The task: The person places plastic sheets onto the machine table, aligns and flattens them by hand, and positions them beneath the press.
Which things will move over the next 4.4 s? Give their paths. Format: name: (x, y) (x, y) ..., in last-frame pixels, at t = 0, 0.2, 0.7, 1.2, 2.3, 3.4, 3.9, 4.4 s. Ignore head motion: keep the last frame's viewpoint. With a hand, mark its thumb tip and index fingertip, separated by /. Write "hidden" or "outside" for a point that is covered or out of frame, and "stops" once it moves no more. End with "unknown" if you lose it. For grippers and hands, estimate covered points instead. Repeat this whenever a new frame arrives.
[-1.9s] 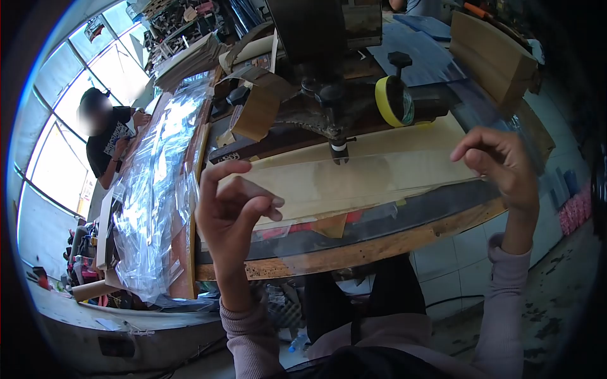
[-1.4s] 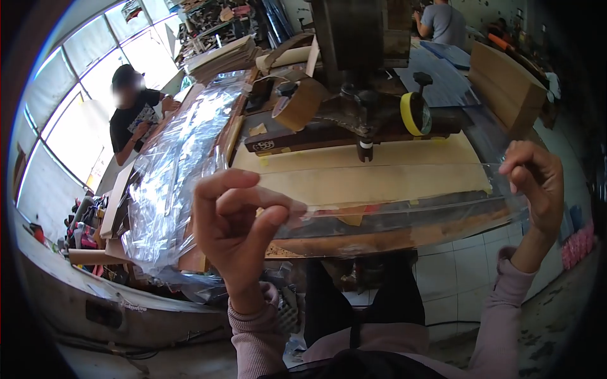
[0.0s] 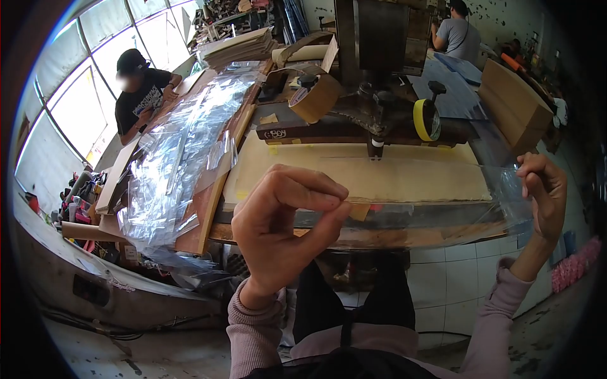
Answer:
long creased clear plastic sheet: (403, 201) (404, 200) (407, 193) (391, 193) (510, 187) stops
left hand: (344, 209)/(327, 204) (345, 206)/(323, 204) (281, 170)/(286, 160) (244, 165)/(246, 154) (270, 204)/(277, 203) (274, 204)/(279, 203) stops
right hand: (529, 176)/(521, 177) (530, 178)/(522, 178) (518, 179)/(511, 168) (482, 195)/(472, 177) (536, 233)/(533, 238) (532, 240)/(529, 241) (533, 248)/(525, 253) (533, 229)/(524, 239)

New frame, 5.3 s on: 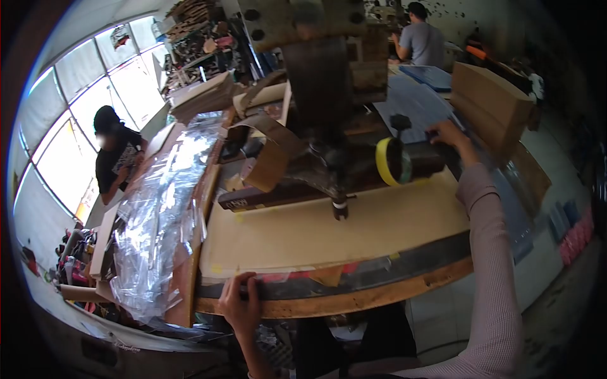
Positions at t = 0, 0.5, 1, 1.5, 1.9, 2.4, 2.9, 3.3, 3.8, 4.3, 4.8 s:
flat clear plastic sheet: (414, 104) (414, 104) (414, 104) (412, 107) (416, 108) (466, 93) (336, 319) (335, 332) (339, 302) (338, 288) (336, 283)
left hand: (248, 279)/(249, 276) (246, 278)/(248, 276) (246, 278)/(247, 276) (246, 277)/(248, 276) (245, 278)/(247, 276) (248, 279)/(248, 277) (252, 286)/(250, 276) (318, 342)/(312, 301) (320, 292)/(311, 262) (316, 272)/(310, 243) (307, 263)/(303, 236)
right hand: (432, 142)/(428, 128) (433, 139)/(428, 130) (432, 141)/(428, 132) (431, 136)/(428, 131) (439, 119)/(438, 124) (492, 58)/(489, 51) (352, 374)/(368, 368) outside (351, 362)/(357, 357) (370, 307)/(387, 265) (370, 283)/(382, 248)

